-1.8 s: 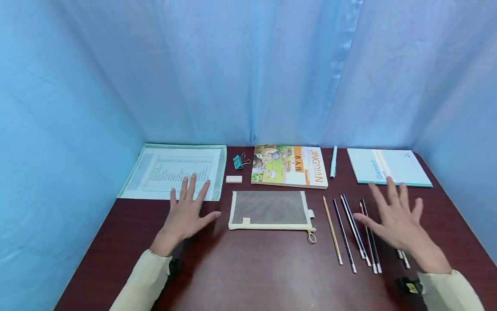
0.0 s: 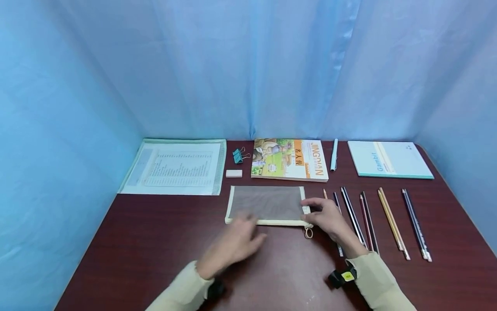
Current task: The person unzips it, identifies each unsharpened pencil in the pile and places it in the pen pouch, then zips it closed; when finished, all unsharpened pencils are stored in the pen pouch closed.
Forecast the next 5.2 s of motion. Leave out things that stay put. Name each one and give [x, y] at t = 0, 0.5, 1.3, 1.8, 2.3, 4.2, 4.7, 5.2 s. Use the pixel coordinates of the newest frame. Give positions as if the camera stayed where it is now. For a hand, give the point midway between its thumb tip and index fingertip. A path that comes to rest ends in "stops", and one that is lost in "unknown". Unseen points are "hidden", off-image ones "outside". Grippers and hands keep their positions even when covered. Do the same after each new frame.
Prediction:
mesh pen pouch with cream zipper: [267, 206] [267, 204] [269, 207] [266, 211] [267, 211] [244, 223] stops
left hand: [266, 228] [310, 237] [247, 224] [220, 232] [247, 224] [261, 225] stops

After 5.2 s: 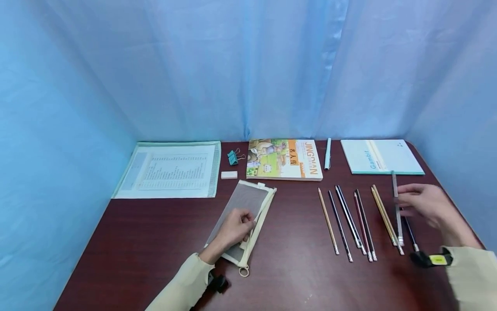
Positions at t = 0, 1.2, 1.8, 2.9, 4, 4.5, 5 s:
yellow unsharpened pencil: [388, 219] [388, 219] [388, 219] hidden [293, 229] [260, 225] hidden

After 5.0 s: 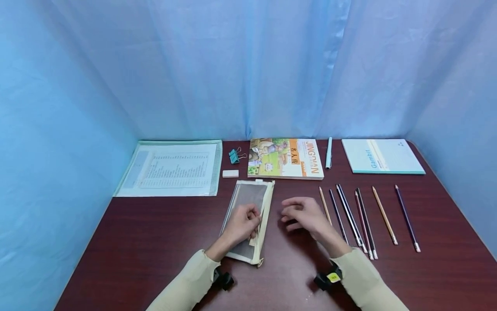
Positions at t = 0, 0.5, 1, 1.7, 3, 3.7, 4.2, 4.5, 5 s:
black unsharpened pencil: [367, 223] [367, 223] [367, 223] hidden [262, 226] [264, 228] [266, 225] [261, 223] hidden
right hand: [288, 205] [356, 195] [372, 212] unknown

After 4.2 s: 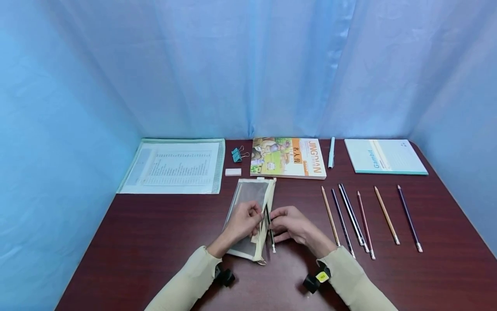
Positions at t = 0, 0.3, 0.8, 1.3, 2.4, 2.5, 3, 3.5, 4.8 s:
blue striped unsharpened pencil: [355, 218] [355, 218] [355, 218] [355, 218] [354, 210] [349, 207] [284, 218] [263, 219] hidden
right hand: [272, 222] [268, 218] [284, 212] [350, 200] [352, 194] [348, 192] [289, 202] [270, 205] [343, 211]

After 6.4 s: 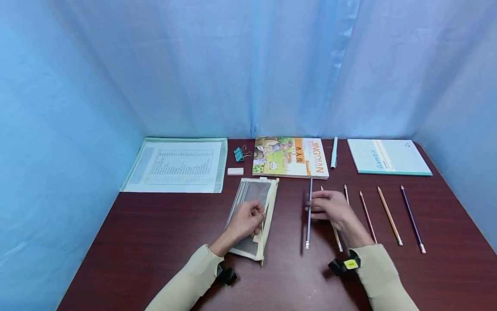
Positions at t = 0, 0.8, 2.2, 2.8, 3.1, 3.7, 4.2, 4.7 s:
mesh pen pouch with cream zipper: [252, 219] [252, 219] [251, 218] [250, 215] [255, 210] [259, 202] stops
dark blue unsharpened pencil: [309, 213] [265, 218] hidden hidden hidden hidden hidden hidden
left hand: [268, 215] [268, 215] [252, 250] [244, 247] [234, 232] [234, 215] stops
right hand: [312, 198] [272, 206] [276, 182] [284, 188] [293, 199] [301, 203] [246, 234] [233, 233]

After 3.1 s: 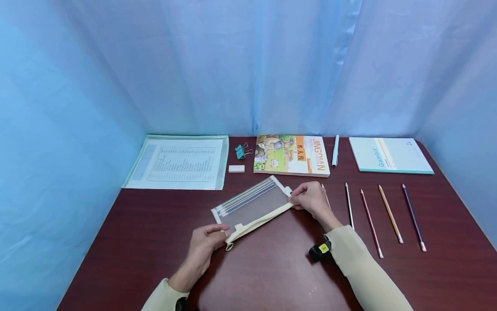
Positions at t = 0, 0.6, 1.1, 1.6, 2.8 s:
left hand: [235, 229] [235, 212] stops
right hand: [294, 197] [302, 201] [247, 231] [234, 230] unknown

